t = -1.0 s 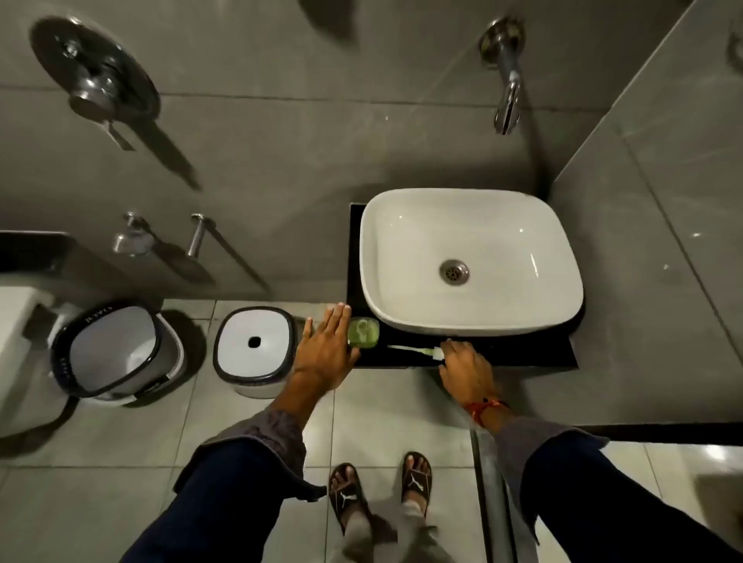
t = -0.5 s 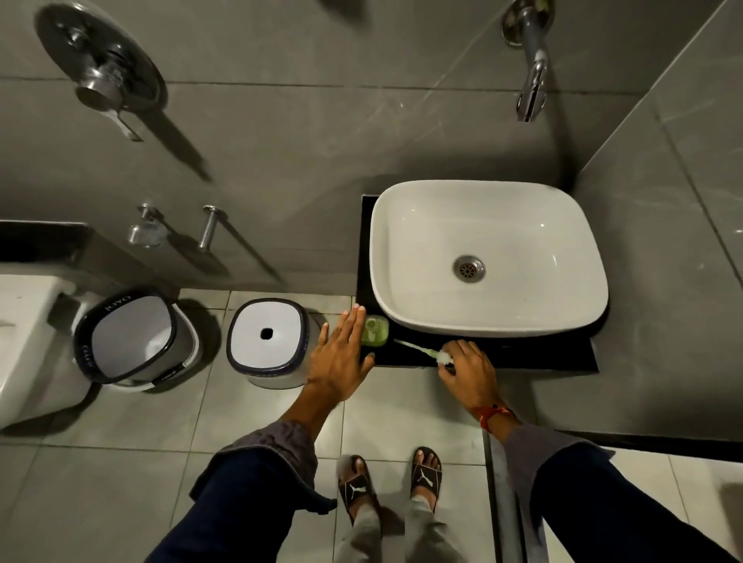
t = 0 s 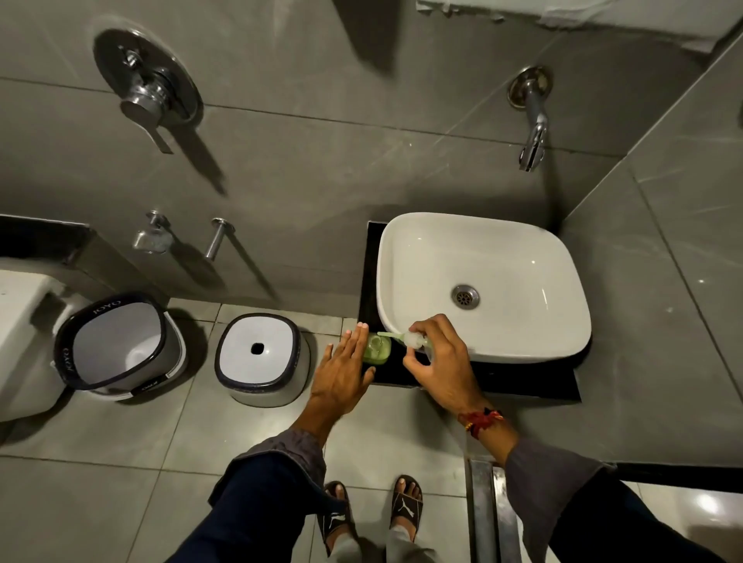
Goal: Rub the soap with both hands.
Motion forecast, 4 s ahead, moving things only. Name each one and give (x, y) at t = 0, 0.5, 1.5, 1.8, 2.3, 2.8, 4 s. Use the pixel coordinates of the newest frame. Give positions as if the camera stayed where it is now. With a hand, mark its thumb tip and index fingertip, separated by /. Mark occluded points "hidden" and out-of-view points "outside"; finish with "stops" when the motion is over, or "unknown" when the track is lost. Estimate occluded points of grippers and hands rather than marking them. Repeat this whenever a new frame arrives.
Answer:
white soap pump cap with dip tube: (411, 339) (398, 337) (375, 342) (374, 343) (374, 342) (373, 338) (380, 339)
right hand: (411, 349)/(413, 333) (392, 347)/(396, 333) (371, 344)/(369, 327) (370, 345)/(370, 327) (365, 348)/(370, 328) (367, 348)/(376, 329) (367, 347)/(377, 345)

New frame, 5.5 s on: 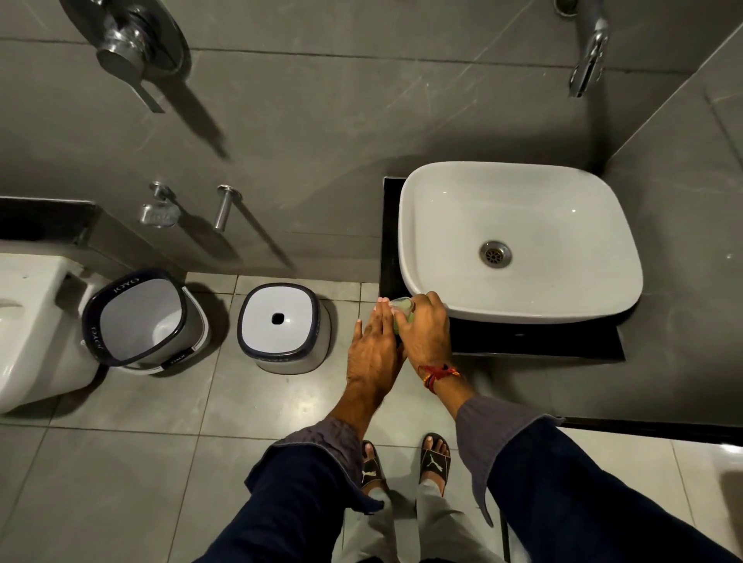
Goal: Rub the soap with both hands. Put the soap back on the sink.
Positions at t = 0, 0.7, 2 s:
left hand: (408, 341)/(388, 301) (407, 345)/(390, 304) (390, 337)/(378, 287)
right hand: (396, 306)/(410, 301) (393, 324)/(406, 289) (402, 338)/(406, 306)

